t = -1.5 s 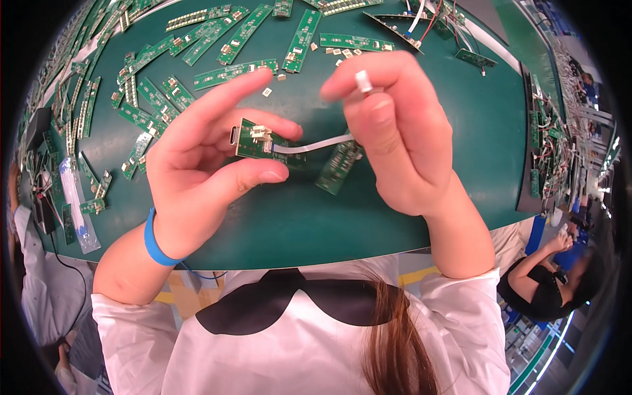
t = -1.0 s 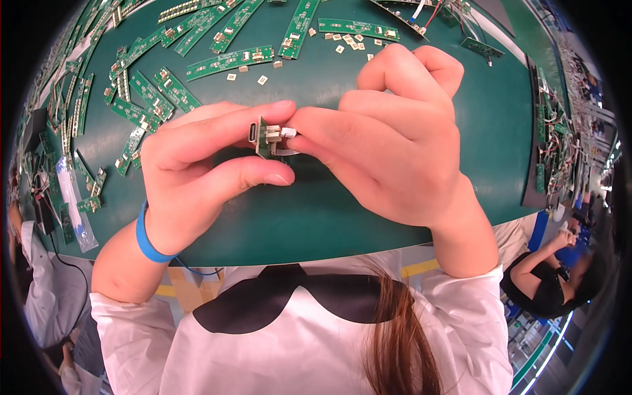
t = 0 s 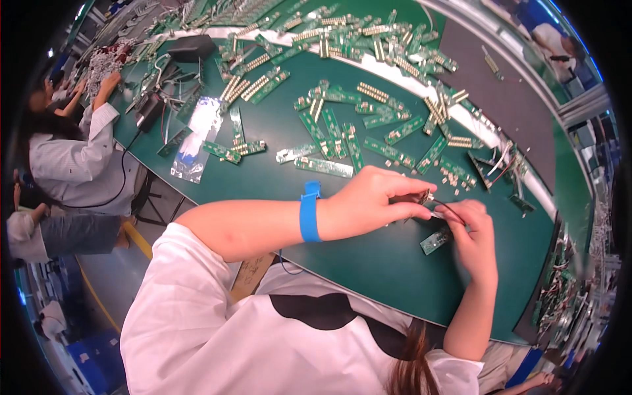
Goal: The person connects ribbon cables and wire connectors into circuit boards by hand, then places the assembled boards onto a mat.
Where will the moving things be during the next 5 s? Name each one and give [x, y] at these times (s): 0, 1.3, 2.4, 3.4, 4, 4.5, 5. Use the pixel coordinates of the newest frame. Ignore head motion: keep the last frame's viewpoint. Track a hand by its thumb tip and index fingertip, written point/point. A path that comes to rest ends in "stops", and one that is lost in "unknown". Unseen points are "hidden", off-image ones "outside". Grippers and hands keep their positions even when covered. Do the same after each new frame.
bunch of wired circuit board assemblies: [178, 101] [178, 101] [203, 112] [206, 108] [187, 25] [594, 276] hidden
left hand: [417, 213]/[433, 183] [199, 132]/[174, 115] [187, 132]/[163, 128] [189, 130]/[161, 126] [186, 129]/[157, 126] [163, 126]/[149, 125] [229, 88]/[210, 74]
right hand: [448, 218]/[446, 211] [577, 236]/[584, 237] [181, 108]/[198, 80] [188, 86]/[194, 69] outside/[190, 4] unknown

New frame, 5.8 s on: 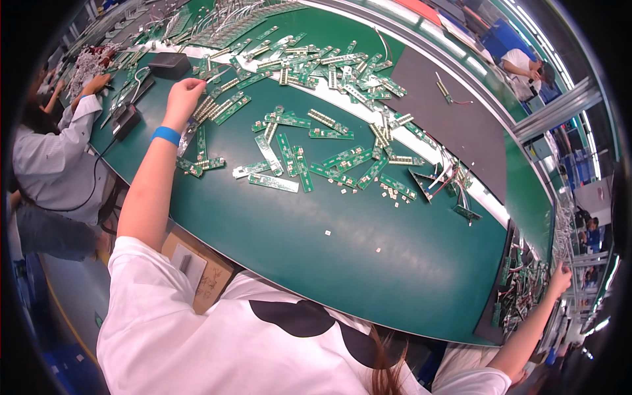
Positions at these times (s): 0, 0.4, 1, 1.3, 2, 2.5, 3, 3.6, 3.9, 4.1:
green circuit board assembly with looped red wire: [211, 81] [239, 84] [468, 256] [495, 289] hidden hidden hidden hidden hidden hidden
long green circuit board with USB port and sockets: [398, 186] [398, 186] [398, 186] [398, 186] [398, 186] [398, 186] [398, 186] [385, 241] [372, 210] [377, 207]
green circuit board with ribbon cable and red-black wire: [421, 185] [421, 185] [421, 185] [421, 185] [421, 185] [421, 185] [408, 218] [412, 228] [427, 215] [434, 219]
left hand: [202, 83]/[201, 81] [206, 67]/[219, 66] [457, 214]/[459, 218] [518, 277]/[538, 299] [485, 355]/[480, 362] [311, 266]/[343, 236] [328, 206]/[350, 189] [377, 242]/[388, 231] [367, 211]/[370, 202] [376, 212]/[379, 202]
right hand: [560, 261]/[565, 268] [534, 189]/[543, 180] [454, 261]/[448, 255] [518, 294]/[509, 296] [536, 260]/[530, 267] [455, 191]/[462, 182] [415, 228]/[416, 223] [427, 195]/[430, 198] [455, 197]/[450, 193] [449, 208]/[442, 203]

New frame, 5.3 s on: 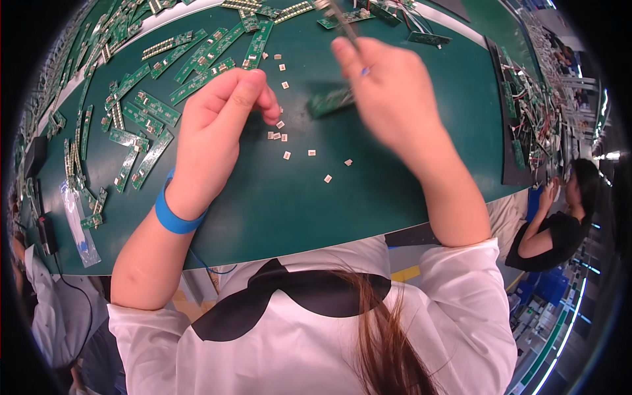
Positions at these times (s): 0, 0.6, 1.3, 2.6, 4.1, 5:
long green circuit board with USB port and sockets: [343, 25] [437, 10] [323, 108] [318, 163] [283, 127] [289, 120]
green circuit board with ribbon cable and red-black wire: [334, 101] [414, 57] [344, 154] [341, 194] [307, 151] [314, 126]
cluster of small beige board offcuts: [279, 137] [280, 137] [227, 77] stops
left hand: [262, 74]/[272, 103] [346, 237]/[376, 172] [280, 121]/[273, 92] [282, 188]/[297, 190] [258, 142]/[262, 120] [251, 134]/[257, 114]
right hand: [335, 51]/[353, 71] [428, 10]/[424, 38] [349, 111]/[356, 128] [318, 161]/[340, 179] [334, 137]/[329, 113] [336, 105]/[337, 108]

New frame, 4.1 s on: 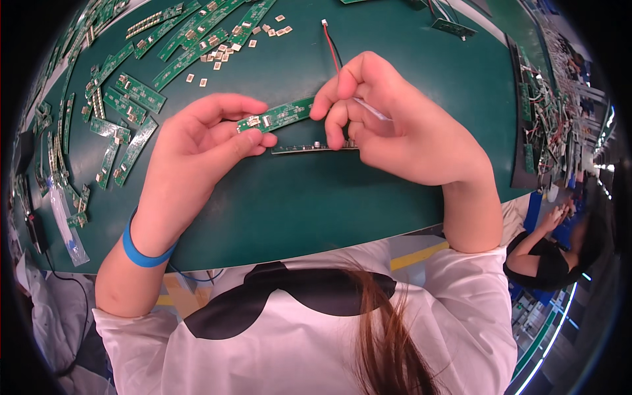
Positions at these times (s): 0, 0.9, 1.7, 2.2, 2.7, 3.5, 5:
long green circuit board with USB port and sockets: [285, 114] [292, 106] [283, 125] [286, 116] [287, 117] [288, 120] [297, 128]
green circuit board with ribbon cable and red-black wire: [316, 148] [328, 118] [311, 135] [304, 135] [304, 134] hidden [314, 78]
left hand: [255, 133]/[261, 105] [246, 124]/[255, 98] [261, 140]/[273, 105] [260, 136]/[274, 101] unknown
right hand: [348, 131]/[343, 101] [355, 93]/[355, 96] [316, 123]/[309, 107] [314, 120]/[315, 120] [309, 120]/[311, 118] [307, 122]/[318, 115] [302, 131]/[310, 120]

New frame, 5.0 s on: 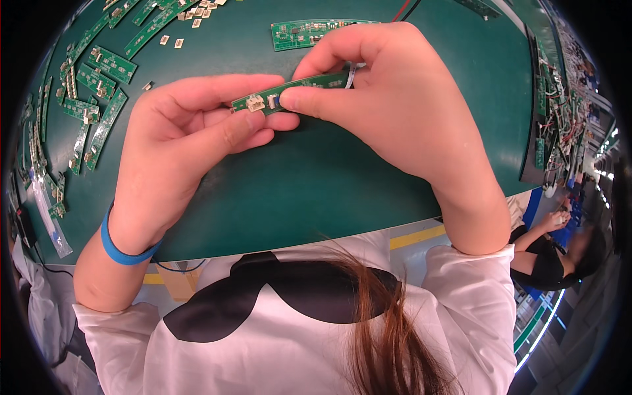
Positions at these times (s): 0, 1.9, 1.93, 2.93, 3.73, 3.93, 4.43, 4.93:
long green circuit board with USB port and sockets: [291, 94] [281, 99] [281, 99] [267, 98] [278, 99] [283, 99] [299, 135] [286, 169]
green circuit board with ribbon cable and red-black wire: [316, 34] [303, 39] [303, 39] [305, 51] [351, 134] [364, 152] [399, 190] [408, 204]
left hand: [251, 115]/[276, 78] [257, 113]/[269, 88] [257, 113]/[271, 84] [226, 129]/[254, 56] [238, 144]/[259, 61] [245, 137]/[265, 56] [247, 149]/[265, 104] [247, 184]/[252, 169]
right hand: [298, 97]/[309, 85] [292, 105]/[310, 93] [293, 103]/[310, 92] [350, 22]/[353, 17] [321, 106]/[329, 74] [317, 103]/[324, 78] [309, 135]/[326, 139] [296, 155]/[313, 161]

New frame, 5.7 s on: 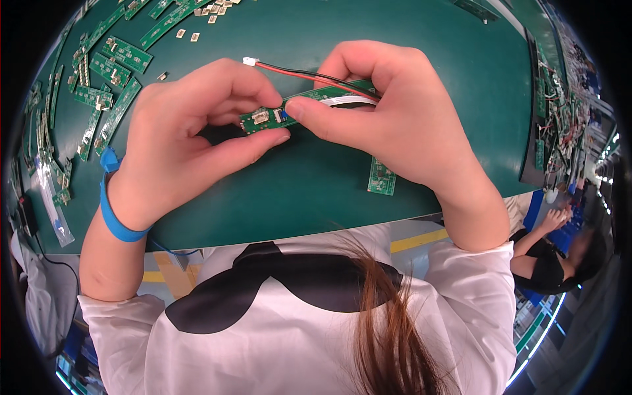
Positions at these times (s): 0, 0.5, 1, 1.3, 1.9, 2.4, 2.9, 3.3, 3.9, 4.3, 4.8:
long green circuit board with USB port and sockets: [302, 104] [301, 95] [296, 93] [289, 99] [281, 80] [267, 100] [269, 105] [272, 116] [254, 81] [528, 145] hidden
green circuit board with ribbon cable and red-black wire: [383, 174] [376, 176] [364, 179] [363, 183] [361, 137] [361, 134] [397, 62] [417, 22] [286, 130] [543, 149] hidden
left hand: [264, 138]/[267, 98] [267, 119]/[255, 31] [259, 113]/[257, 42] [262, 119]/[265, 51] [238, 105]/[256, 40] [249, 134]/[272, 57] [260, 132]/[273, 66] [264, 135]/[284, 69] [241, 108]/[261, 50] [192, 49]/[210, 13] [151, 29]/[158, 2]
right hand: [305, 109]/[325, 102] [297, 104]/[329, 97] [294, 102]/[326, 90] [290, 107]/[317, 96] [355, 11]/[321, 48] [336, 66]/[321, 36] [326, 97]/[313, 68] [344, 118]/[318, 76] [303, 89]/[315, 72] [567, 129]/[547, 105] [585, 174]/[578, 164]

